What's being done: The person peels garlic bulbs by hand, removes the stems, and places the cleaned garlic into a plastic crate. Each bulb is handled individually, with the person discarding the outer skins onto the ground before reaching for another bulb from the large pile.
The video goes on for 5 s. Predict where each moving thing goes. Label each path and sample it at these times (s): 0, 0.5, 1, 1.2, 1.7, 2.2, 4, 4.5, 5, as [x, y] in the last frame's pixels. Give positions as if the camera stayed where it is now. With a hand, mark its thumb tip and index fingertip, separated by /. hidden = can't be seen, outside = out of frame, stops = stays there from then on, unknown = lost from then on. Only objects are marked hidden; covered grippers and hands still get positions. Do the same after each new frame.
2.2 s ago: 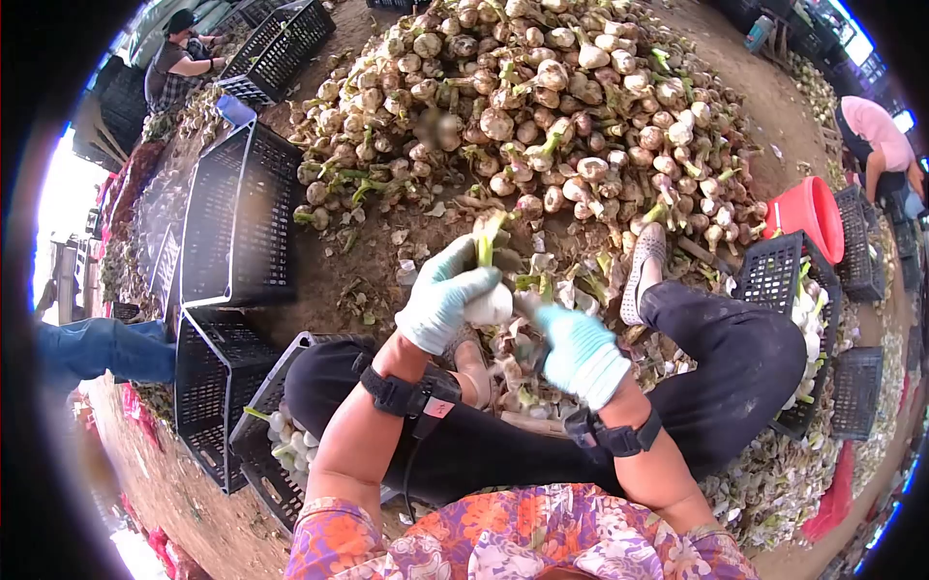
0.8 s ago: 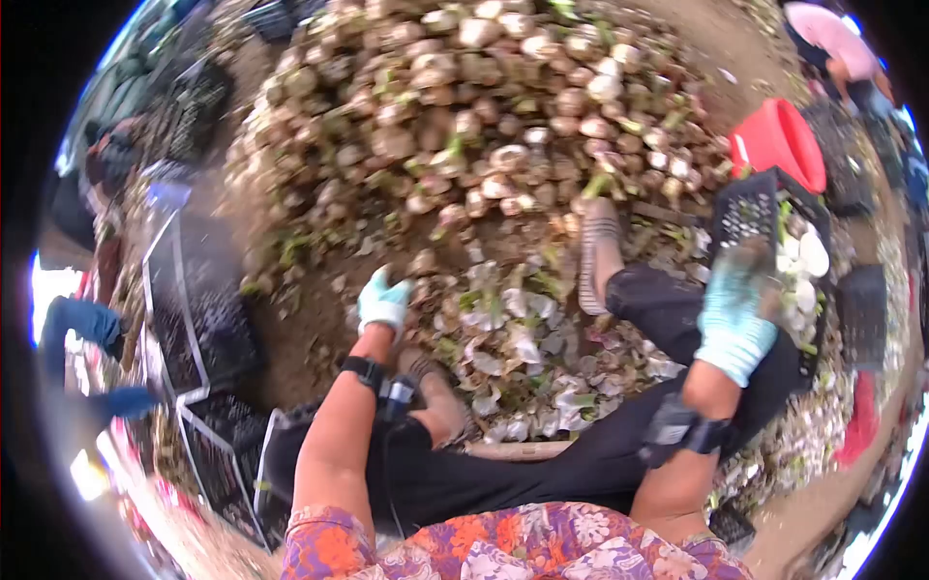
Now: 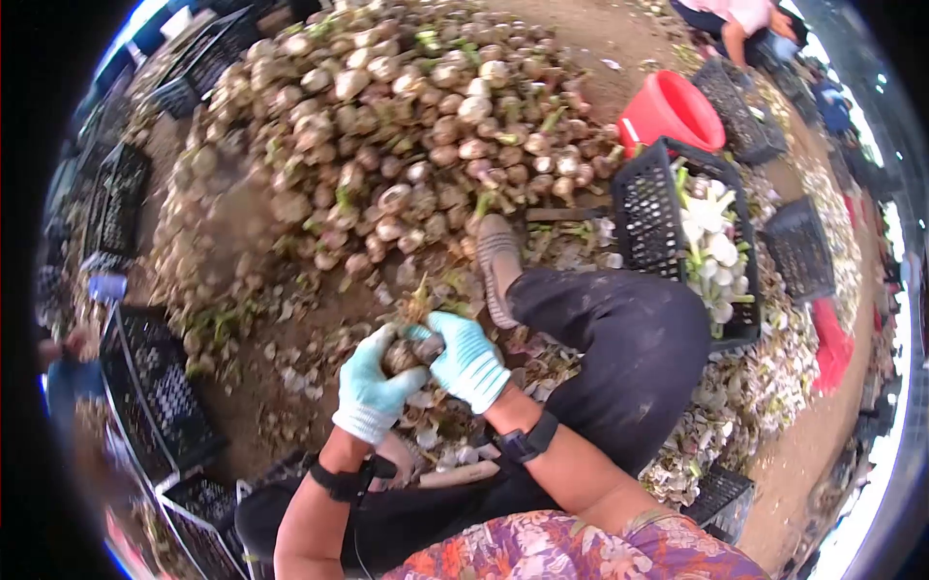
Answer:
garlic bulb: [402, 355] [363, 412] [354, 386] [344, 385] [337, 389] [360, 396] [343, 423] [806, 274] hidden
left hand: [421, 372]/[405, 334] [378, 429]/[346, 376] [332, 389]/[337, 365] [308, 375]/[334, 360] [345, 414]/[331, 361] [362, 419]/[343, 362] [331, 432]/[319, 368] [330, 375]/[335, 344] [337, 366]/[332, 354]
right hand: [429, 348]/[424, 326] [382, 391]/[386, 389] [393, 380]/[391, 374] [397, 392]/[389, 388] [387, 415]/[371, 402] [387, 395]/[374, 377] [392, 392]/[369, 378] [813, 307]/[819, 274] [736, 231]/[733, 210]

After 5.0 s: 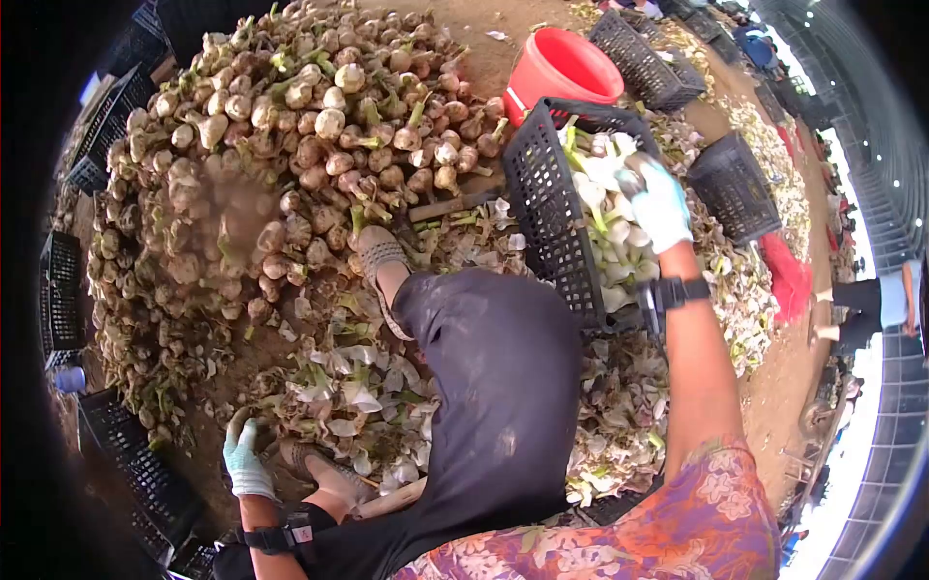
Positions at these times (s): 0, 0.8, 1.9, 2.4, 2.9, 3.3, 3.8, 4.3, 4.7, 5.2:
garlic bulb: hidden hidden hidden hidden hidden hidden hidden [247, 424] [242, 483] [234, 479]
left hand: [247, 420]/[243, 408] [281, 439]/[279, 425] [295, 436]/[293, 426] [300, 443]/[295, 434] [308, 442]/[306, 435] [273, 428]/[267, 423] [279, 380]/[271, 383] [245, 456]/[205, 400] [253, 494]/[205, 451] [245, 502]/[198, 445]
right hand: [638, 185]/[631, 162] [631, 297]/[616, 280] [660, 315]/[651, 307] [598, 168]/[600, 149] [597, 163]/[598, 148] [620, 154]/[618, 150] [410, 136]/[393, 136] [262, 387]/[261, 387] [244, 464]/[236, 460] [246, 463]/[235, 457]

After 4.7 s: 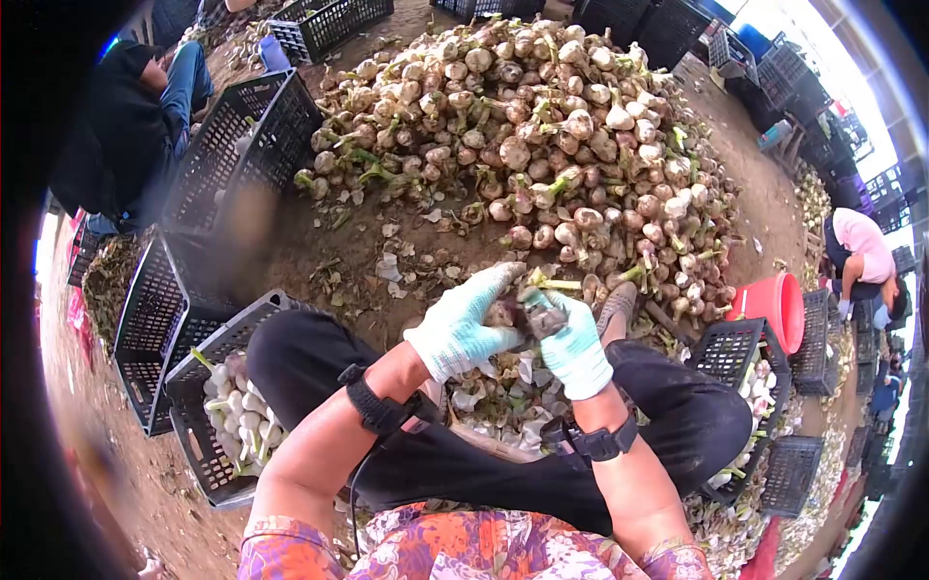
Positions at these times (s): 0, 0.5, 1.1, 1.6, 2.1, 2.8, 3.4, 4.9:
garlic bulb: [504, 315] [486, 304] [495, 282] [495, 297] [497, 320] [458, 288] hidden hidden
left hand: [512, 331]/[516, 266] [490, 326]/[501, 254] [493, 280]/[489, 253] [498, 289]/[504, 269] [504, 294]/[514, 287] [445, 243]/[477, 257] [498, 331]/[503, 321] [550, 306]/[554, 273]
right hand: [532, 310]/[520, 300] [517, 310]/[506, 295] [539, 316]/[530, 289] [538, 345]/[536, 330] [523, 322]/[519, 313] [521, 327]/[528, 286] [530, 334]/[519, 298] [560, 296]/[560, 286]

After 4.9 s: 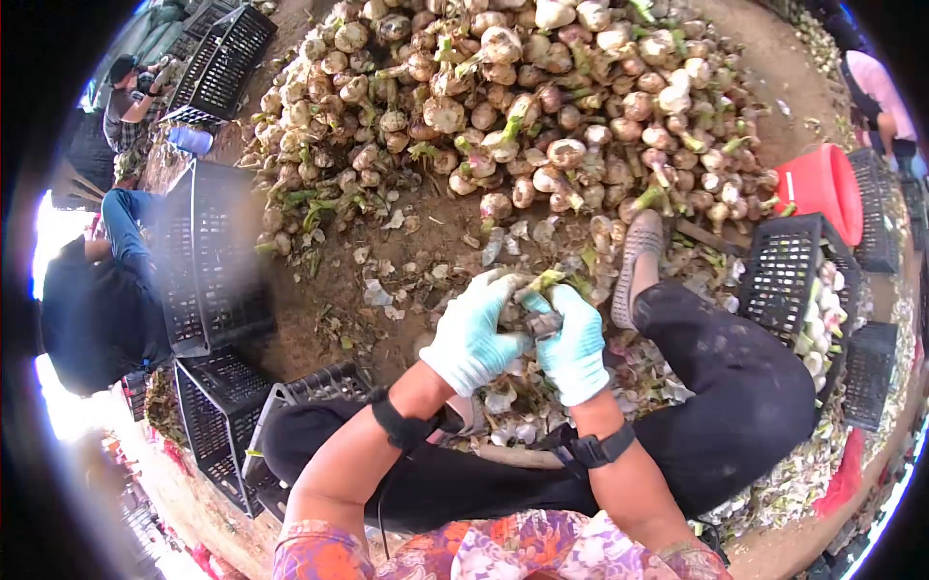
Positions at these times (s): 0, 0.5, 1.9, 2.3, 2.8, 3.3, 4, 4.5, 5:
garlic bulb: [514, 309] [495, 397] [464, 362] [477, 388] [468, 374] [467, 394] [261, 529] hidden hidden
garlic bulb: [495, 206] [495, 206] [495, 206] [495, 206] [495, 206] [495, 206] [495, 206] [496, 206] [506, 343]
left hand: [526, 329]/[520, 280] [507, 425]/[500, 354] [453, 403]/[449, 345] [472, 410]/[475, 360] [474, 388]/[466, 352] [436, 393]/[463, 359] [229, 493]/[235, 484] [507, 218]/[479, 212] [506, 362]/[513, 307]
right hand: [535, 310]/[534, 294] [537, 396]/[530, 376] [532, 359]/[524, 330] [517, 384]/[501, 361] [505, 389]/[507, 373] [519, 385]/[498, 355] [512, 384]/[505, 368] [546, 331]/[544, 317] [521, 341]/[519, 317]

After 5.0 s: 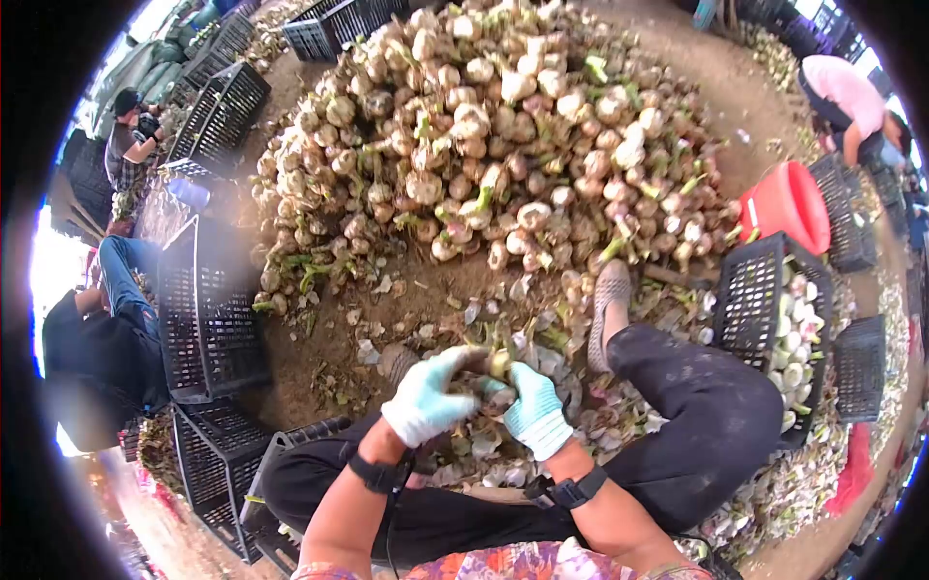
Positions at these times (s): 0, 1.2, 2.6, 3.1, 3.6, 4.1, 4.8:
garlic bulb: [486, 389] [437, 413] [434, 444] [445, 462] [458, 489] [469, 474] [429, 466]
left hand: [485, 402]/[488, 355] [432, 420]/[415, 372] [412, 436]/[431, 395] [439, 451]/[437, 420] [454, 469]/[451, 448] [471, 466]/[470, 449] [371, 407]/[428, 420]
right hand: [499, 386]/[496, 365] [483, 411]/[475, 393] [461, 434]/[450, 406] [478, 461]/[467, 439] [489, 473]/[477, 450] [490, 462]/[494, 450] [481, 438]/[485, 426]

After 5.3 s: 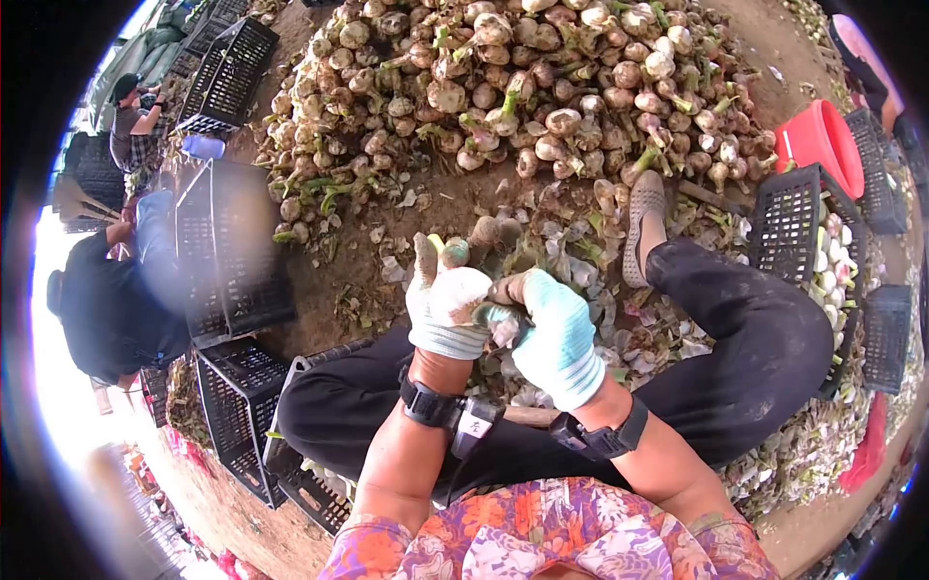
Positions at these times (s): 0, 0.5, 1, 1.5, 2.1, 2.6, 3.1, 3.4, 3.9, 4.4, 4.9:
garlic bulb: [464, 296] [466, 308] [466, 330] [504, 325] hidden hidden hidden hidden hidden hidden hidden
garlic bulb: hidden hidden hidden hidden hidden [477, 156] [535, 188] [517, 275] [522, 355] [541, 307] [571, 361]
left hand: [423, 243]/[466, 269] [413, 248]/[466, 247] [410, 277]/[467, 281] [457, 269]/[497, 295] [494, 209]/[493, 206] [485, 167]/[456, 148] [554, 208]/[534, 160] [547, 307]/[524, 214] [492, 373]/[532, 276] [497, 285]/[523, 263] [583, 402]/[561, 264]
right hand: [493, 327]/[493, 285] [501, 329]/[506, 294] [517, 368]/[531, 330] [564, 365]/[597, 294] [835, 344]/[840, 326] [784, 186]/[774, 169] [546, 179]/[548, 166] [558, 258]/[541, 238] [578, 323]/[571, 314] [599, 348]/[582, 328] [647, 302]/[636, 270]

